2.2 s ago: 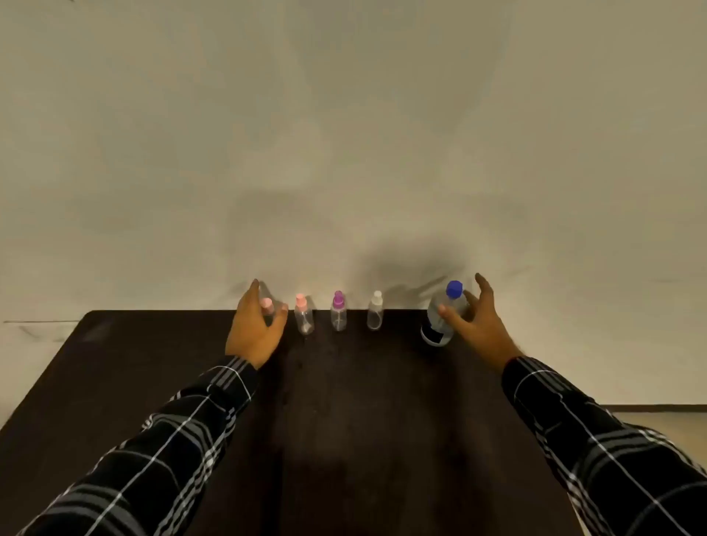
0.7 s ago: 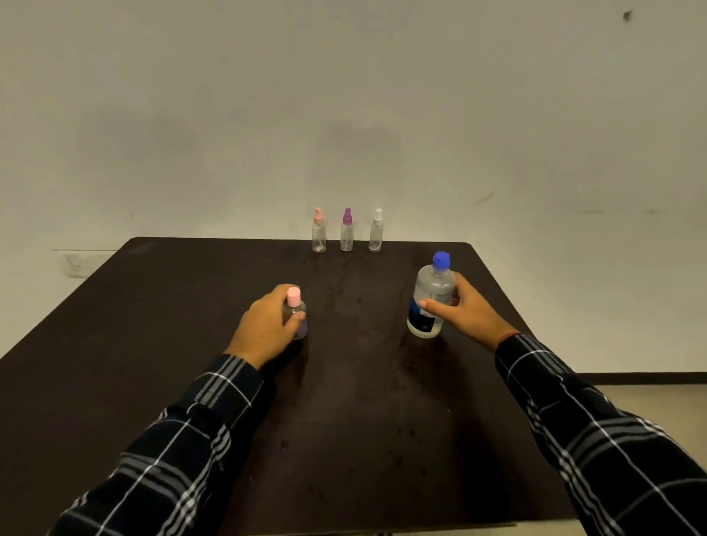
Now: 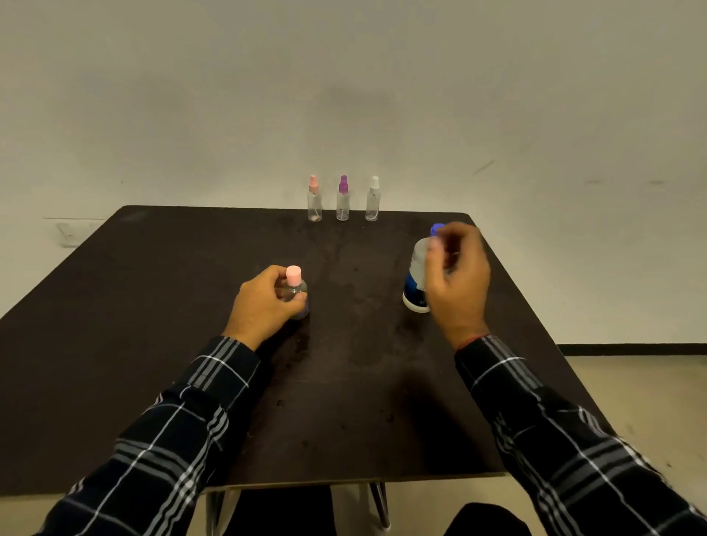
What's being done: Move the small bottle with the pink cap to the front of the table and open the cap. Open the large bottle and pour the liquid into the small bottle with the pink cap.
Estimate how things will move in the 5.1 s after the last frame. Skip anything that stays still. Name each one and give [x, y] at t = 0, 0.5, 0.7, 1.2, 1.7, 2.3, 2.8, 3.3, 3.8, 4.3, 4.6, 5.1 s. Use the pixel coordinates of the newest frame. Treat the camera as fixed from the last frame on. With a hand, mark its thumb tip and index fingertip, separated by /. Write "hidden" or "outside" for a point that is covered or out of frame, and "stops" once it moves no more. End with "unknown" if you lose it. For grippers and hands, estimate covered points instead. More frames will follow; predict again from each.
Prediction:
small clear bottle with purple label: [295, 298] [303, 305] [306, 304] [306, 301] stops
pink screw cap: [294, 275] [304, 279] [307, 279] [306, 279] [308, 280] [313, 279] [309, 276] [346, 303] [355, 310] stops
blue screw cap: [437, 230] [437, 230] [437, 230] [437, 230] [437, 230] [437, 230] [437, 230] [437, 230] [437, 230] [440, 230] [440, 229] [484, 288]
left hand: [303, 297]/[295, 277] [311, 310]/[303, 283] [313, 308]/[305, 282] [314, 308]/[308, 283] stops
right hand: [434, 240]/[437, 232] [292, 291]/[306, 280] [295, 291]/[306, 281] [304, 283]/[309, 275] [307, 282]/[301, 273] [320, 281]/[305, 268] [305, 281]/[309, 272] [343, 304]/[342, 296] [355, 301]/[369, 276] [431, 229]/[444, 227] [442, 230]/[440, 220] [482, 286]/[487, 283]

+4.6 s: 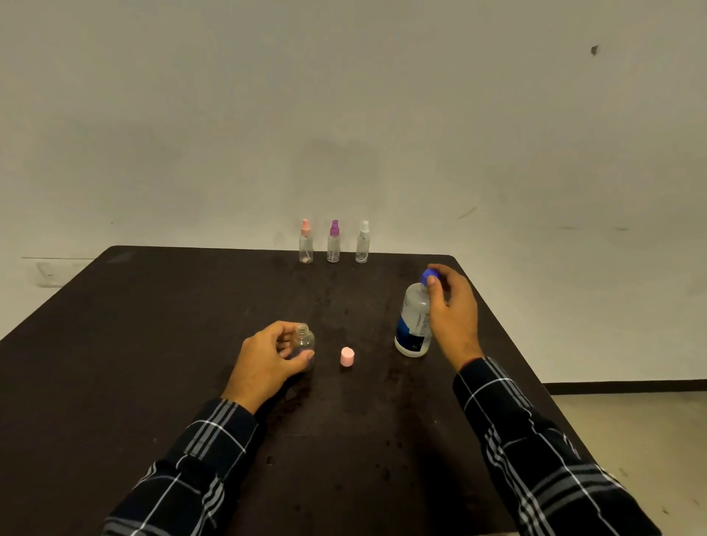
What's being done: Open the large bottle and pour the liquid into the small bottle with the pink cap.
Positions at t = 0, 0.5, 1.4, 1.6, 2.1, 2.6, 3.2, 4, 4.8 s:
small clear bottle with purple label: [303, 345] [303, 345] [303, 345] [303, 344] [305, 340] [320, 315] stops
large clear bottle with blue label: [416, 318] [416, 318] [418, 320] [412, 324] [406, 317] [393, 295] [374, 296] [360, 293] [358, 291]
blue screw cap: [430, 277] [473, 333] [470, 351] stops
left hand: [312, 356]/[305, 327] [312, 355]/[306, 327] [312, 354]/[304, 325] [312, 354]/[304, 325] [313, 350]/[307, 322] [326, 325]/[321, 301] stops
right hand: [432, 277]/[429, 268] [470, 331]/[475, 327] [398, 325]/[430, 302] [393, 330]/[425, 305] [388, 324]/[418, 296] [379, 311]/[398, 277] [367, 315]/[376, 277] [359, 310]/[361, 272] [360, 308]/[357, 271]

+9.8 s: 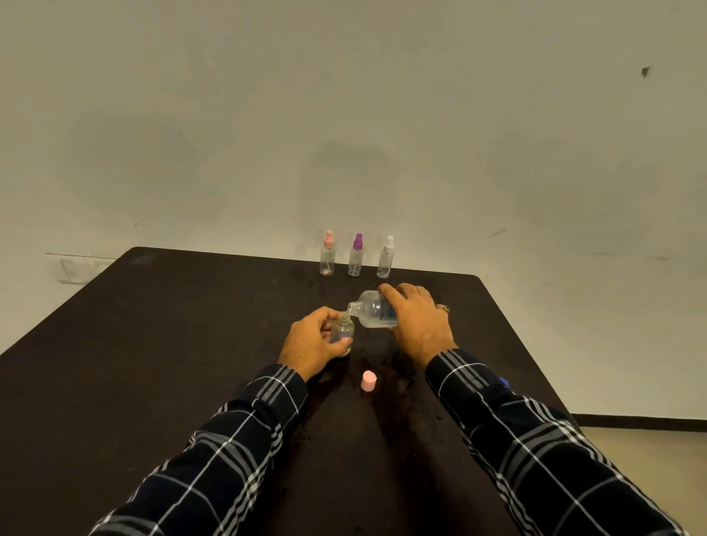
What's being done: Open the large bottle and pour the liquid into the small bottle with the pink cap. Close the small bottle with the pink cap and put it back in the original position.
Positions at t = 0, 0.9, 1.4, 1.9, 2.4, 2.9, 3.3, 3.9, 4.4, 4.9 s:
large clear bottle with blue label: [384, 309] [385, 309] [385, 310] [385, 310] [384, 310] [384, 310] [385, 311] [389, 309] [419, 328] [419, 327]
right hand: [390, 326]/[384, 283] [389, 327]/[383, 283] [390, 327]/[383, 283] [388, 327]/[383, 283] [389, 326]/[383, 284] [389, 325]/[384, 284] [389, 328]/[384, 284] [376, 333]/[392, 293] [400, 341]/[427, 310] [486, 368]/[501, 353]

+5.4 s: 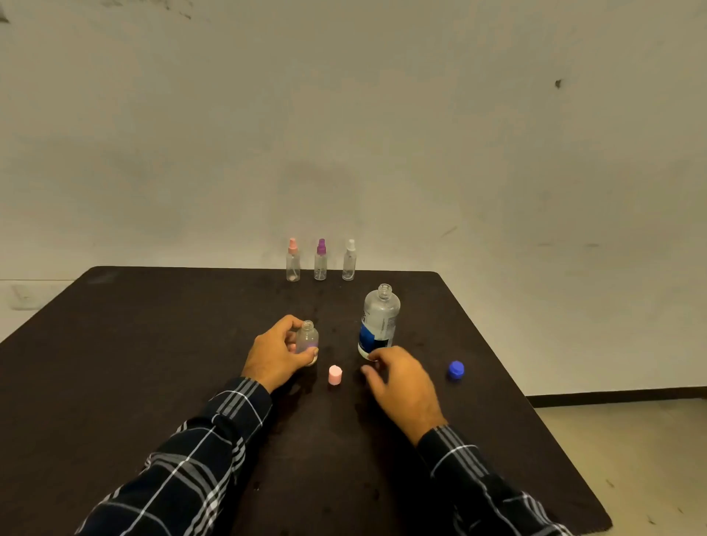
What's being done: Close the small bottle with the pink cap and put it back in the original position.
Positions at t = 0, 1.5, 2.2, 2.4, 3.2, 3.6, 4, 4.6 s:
small clear bottle with purple label: [307, 343] [304, 345] [304, 346] [304, 346] [283, 313] [272, 285] [275, 272] [278, 267]
pink screw cap: [335, 375] [306, 326] [310, 325] [309, 326] [283, 295] [271, 267] [274, 255] [277, 250]
left hand: [317, 353]/[308, 334] [316, 357]/[308, 336] [316, 357]/[309, 337] [316, 359]/[310, 339] [291, 323]/[284, 304] [278, 292]/[268, 278] [282, 278]/[270, 262] [283, 273]/[274, 256]
right hand: [363, 366]/[368, 353] [306, 335]/[300, 319] [308, 330]/[307, 317] [307, 329]/[310, 315] [359, 337]/[385, 322] [358, 333]/[384, 318] stops

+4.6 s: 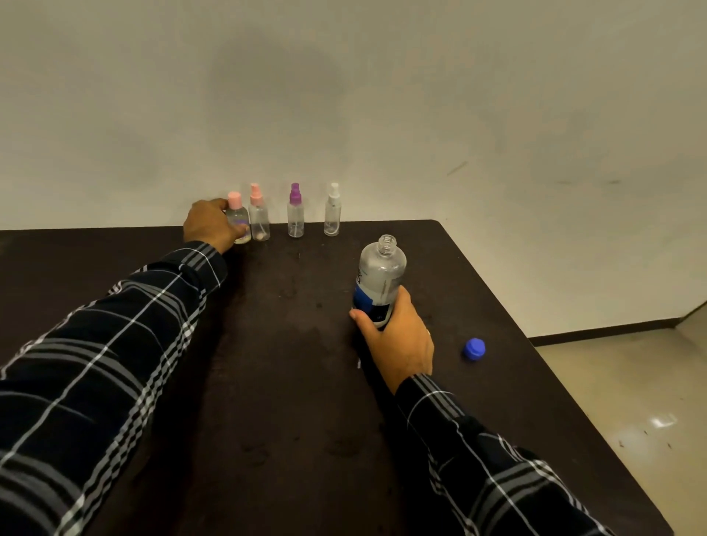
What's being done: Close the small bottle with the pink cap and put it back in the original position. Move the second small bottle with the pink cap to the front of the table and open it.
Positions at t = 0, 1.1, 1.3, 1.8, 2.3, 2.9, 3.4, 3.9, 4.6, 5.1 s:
small clear spray bottle with pink top: [258, 214] [258, 214] [258, 214] [258, 214] [258, 214] [258, 214] [267, 217] [288, 301] [304, 349] [302, 350]
left hand: [247, 230]/[232, 208] [248, 230]/[230, 210] [249, 230]/[232, 213] [248, 227]/[233, 210] [248, 229]/[231, 211] [248, 227]/[213, 199] [270, 199]/[264, 184] [295, 285]/[294, 269] [304, 364]/[300, 338] [307, 364]/[302, 337]
right hand: [352, 310]/[384, 286] [351, 309]/[384, 287] [352, 309]/[385, 287] [352, 310]/[386, 286] [353, 309]/[385, 287] [353, 309]/[386, 285] [352, 308]/[383, 287] [345, 329]/[399, 285] [295, 327]/[309, 325] [294, 333]/[304, 333]

